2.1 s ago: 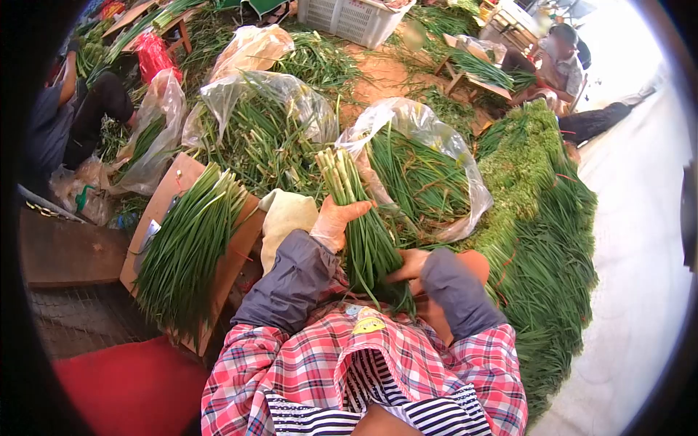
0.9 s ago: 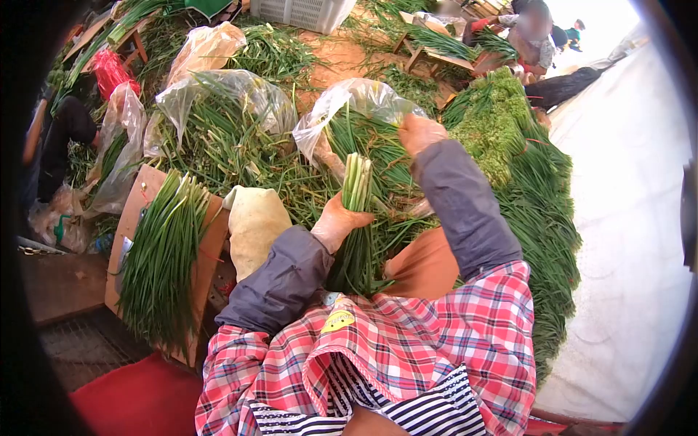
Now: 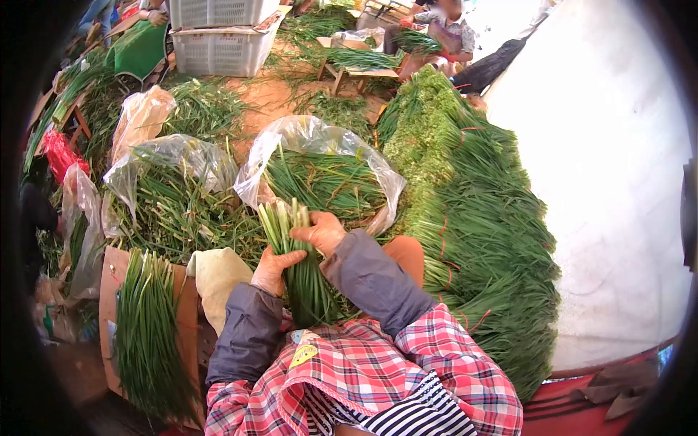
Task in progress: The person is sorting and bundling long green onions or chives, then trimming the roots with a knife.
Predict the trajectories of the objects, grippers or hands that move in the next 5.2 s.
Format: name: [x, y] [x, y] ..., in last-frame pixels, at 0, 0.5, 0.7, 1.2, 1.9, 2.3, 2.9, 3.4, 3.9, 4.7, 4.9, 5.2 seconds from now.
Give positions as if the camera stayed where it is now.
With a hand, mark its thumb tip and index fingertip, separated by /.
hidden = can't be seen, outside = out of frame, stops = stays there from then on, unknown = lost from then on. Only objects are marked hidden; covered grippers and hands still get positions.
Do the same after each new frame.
small bunch of green chives: [300, 264] [289, 264] [293, 263] [293, 268] [284, 270] [239, 271] [61, 300] [138, 312] hidden hidden hidden hidden
large bundle of green chives: [148, 329] [148, 329] [148, 329] [148, 329] [148, 329] [148, 329] [148, 329] [148, 329] [121, 334] stops
left hand: [301, 254]/[300, 234] [286, 249]/[290, 239] [284, 247]/[289, 238] [290, 262]/[290, 239] [287, 261]/[286, 241] [207, 250]/[209, 229] unknown
right hand: [290, 233]/[293, 224] [292, 218]/[282, 214] [290, 233]/[285, 221] [286, 240]/[275, 230] [267, 234]/[285, 230] [364, 182]/[362, 192] [276, 245]/[264, 228] [173, 268]/[154, 235] [160, 307]/[126, 281] [130, 256]/[136, 248] [154, 209]/[155, 205] [132, 278]/[131, 272]

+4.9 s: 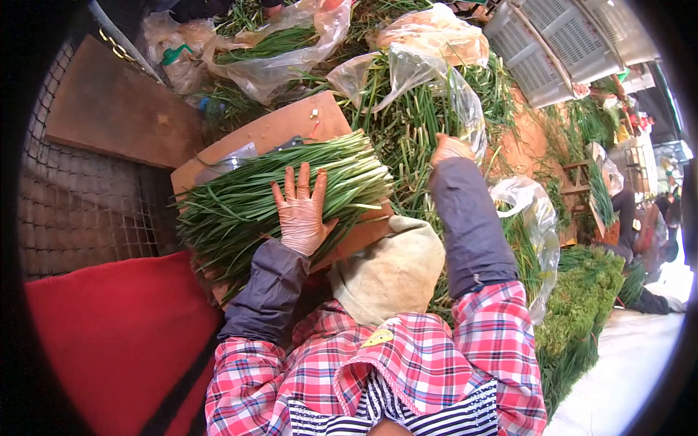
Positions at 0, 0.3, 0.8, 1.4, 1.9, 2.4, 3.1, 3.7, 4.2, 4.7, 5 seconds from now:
large bundle of green chives: [278, 196] [273, 197] [279, 196] [299, 202] [298, 197] [295, 192] [283, 192] [276, 185] [289, 188] [298, 217] [300, 219]
red tying string: hidden hidden hidden hidden hidden hidden [347, 206] [320, 192] [332, 205] [338, 227] [338, 227]
left hand: [335, 223]/[322, 170] [334, 224]/[323, 171] [330, 218]/[319, 160] [328, 215]/[317, 158] [328, 224]/[310, 174] [320, 219]/[309, 168] [321, 212]/[307, 158] [323, 212]/[310, 164] [332, 155]/[325, 152] [314, 174]/[310, 162] [323, 174]/[305, 175]
right hand: [430, 144]/[431, 139] [350, 168]/[350, 158] [361, 153]/[364, 147] [365, 242]/[367, 231] [357, 224]/[350, 222] [342, 229]/[337, 226] [356, 216]/[353, 213] [334, 194]/[325, 188] [337, 209]/[337, 204] [341, 231]/[341, 223] [341, 229]/[338, 220]

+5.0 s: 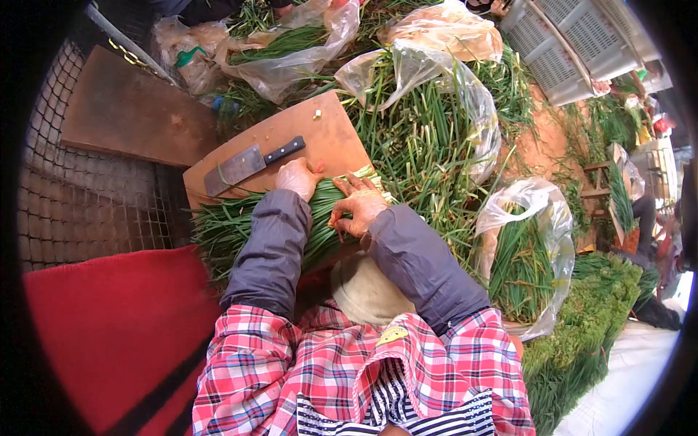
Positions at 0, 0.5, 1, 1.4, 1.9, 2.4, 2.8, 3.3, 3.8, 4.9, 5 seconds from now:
large bundle of green chives: [294, 218] [299, 222] [302, 220] [302, 222] [299, 225] [299, 221] [294, 218] [289, 222] [289, 223] [318, 218] [319, 219]
red tying string: [335, 227] [335, 225] [335, 228] [337, 230] [336, 230] [336, 231] [323, 239] [341, 200] [347, 203] hidden hidden
left hand: [324, 174]/[308, 174] [325, 168]/[311, 169] [328, 172]/[315, 170] [332, 175]/[330, 171] [327, 180]/[328, 176] [330, 177]/[329, 173] [329, 172]/[326, 172] [328, 178]/[327, 176] [325, 184]/[331, 182] [327, 185]/[323, 184] [326, 187]/[324, 185]
right hand: [338, 229]/[336, 220] [337, 229]/[335, 220] [336, 232]/[337, 224] [338, 233]/[337, 225] [338, 232]/[336, 224] [338, 233]/[337, 226] [331, 246]/[325, 240] [335, 198]/[338, 200] [339, 197]/[343, 199] [332, 193]/[338, 195] [331, 198]/[343, 178]

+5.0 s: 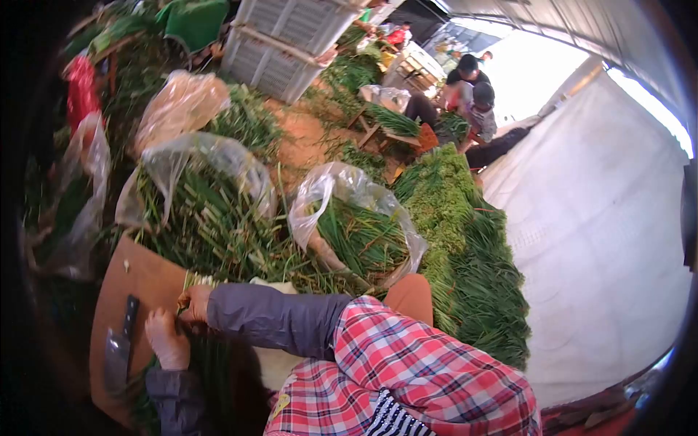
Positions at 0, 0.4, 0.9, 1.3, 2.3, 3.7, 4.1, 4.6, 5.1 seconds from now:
large bundle of green chives: [196, 349] [203, 344] [207, 340] [184, 363] [168, 361] [175, 251] [188, 310] [188, 310] [190, 297]
left hand: [176, 321]/[174, 321] [179, 324]/[177, 322] [206, 331]/[203, 322] [190, 338]/[188, 340] [213, 337]/[221, 316] [146, 322]/[148, 312] [164, 424]/[159, 422] [193, 388]/[153, 358] [197, 376]/[154, 338]
right hand: [187, 326]/[181, 304] [187, 323]/[171, 310] [190, 329]/[172, 316] [226, 340]/[174, 310] [221, 367]/[181, 312] [208, 377]/[197, 344] [223, 342]/[223, 347] [203, 366]/[210, 369] [189, 360]/[192, 361]

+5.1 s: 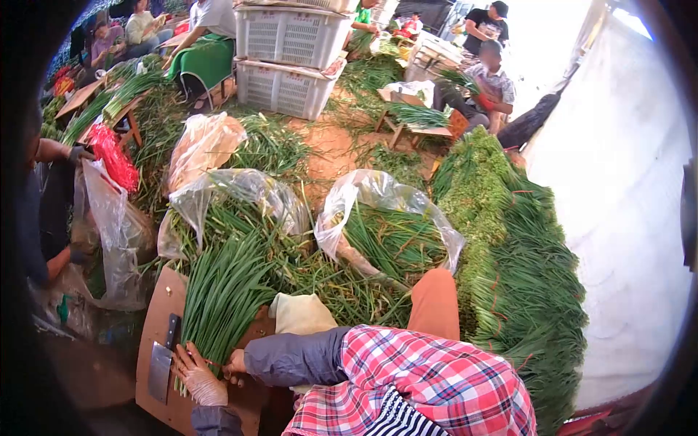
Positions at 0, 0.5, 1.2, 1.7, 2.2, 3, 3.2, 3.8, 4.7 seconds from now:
large bundle of green chives: [218, 311] [217, 299] [217, 300] [218, 309] [223, 311] [206, 335] [212, 337] outside [189, 363]
cleaver with black handle: [164, 360] [164, 360] [164, 360] [164, 360] [164, 360] [164, 360] [164, 360] [159, 367] [223, 310]
red tying string: [211, 354] [214, 359] hidden hidden hidden [182, 364] [184, 365] outside hidden
left hand: [224, 377]/[186, 344] [222, 371]/[172, 340] [195, 365]/[179, 345] [189, 366]/[170, 346] [200, 363]/[181, 347] [233, 426]/[218, 422] [216, 391]/[209, 382] outside [215, 361]/[168, 324]
right hand: [220, 364]/[224, 365] [227, 363]/[229, 364] [194, 363]/[199, 366] [204, 370]/[204, 376] [199, 393]/[192, 387] [218, 340]/[198, 323] [222, 341]/[204, 323] [180, 346]/[158, 335] [262, 329]/[251, 315]

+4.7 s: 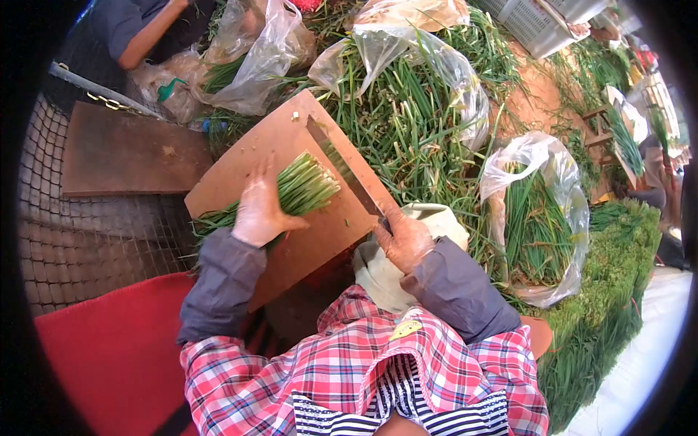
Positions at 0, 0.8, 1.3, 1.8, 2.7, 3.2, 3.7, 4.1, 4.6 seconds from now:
large bundle of green chives: [267, 205] [263, 207] [266, 202] [269, 208] [314, 234] [484, 120] [523, 208] [544, 254] [550, 251]
cleaver with black handle: [349, 177] [335, 168] [326, 161] [364, 131] [411, 359] stops
red tying string: hidden hidden hidden [276, 210] [304, 208] [233, 23] [480, 125] [477, 143] [571, 220]
left hand: [298, 218]/[271, 154] [316, 197]/[302, 165] [316, 200]/[303, 168] [286, 228]/[265, 177] [278, 217]/[299, 190] [224, 114]/[292, 33] [471, 171]/[477, 127] [470, 183]/[474, 142] [559, 228]/[554, 186]
right hand: [377, 227]/[376, 202] [355, 204]/[361, 202] [347, 198]/[348, 189] [379, 174]/[384, 163] [335, 266]/[340, 207] [556, 290]/[552, 282] [557, 338]/[560, 327] [568, 310]/[561, 305] [514, 306]/[584, 254]

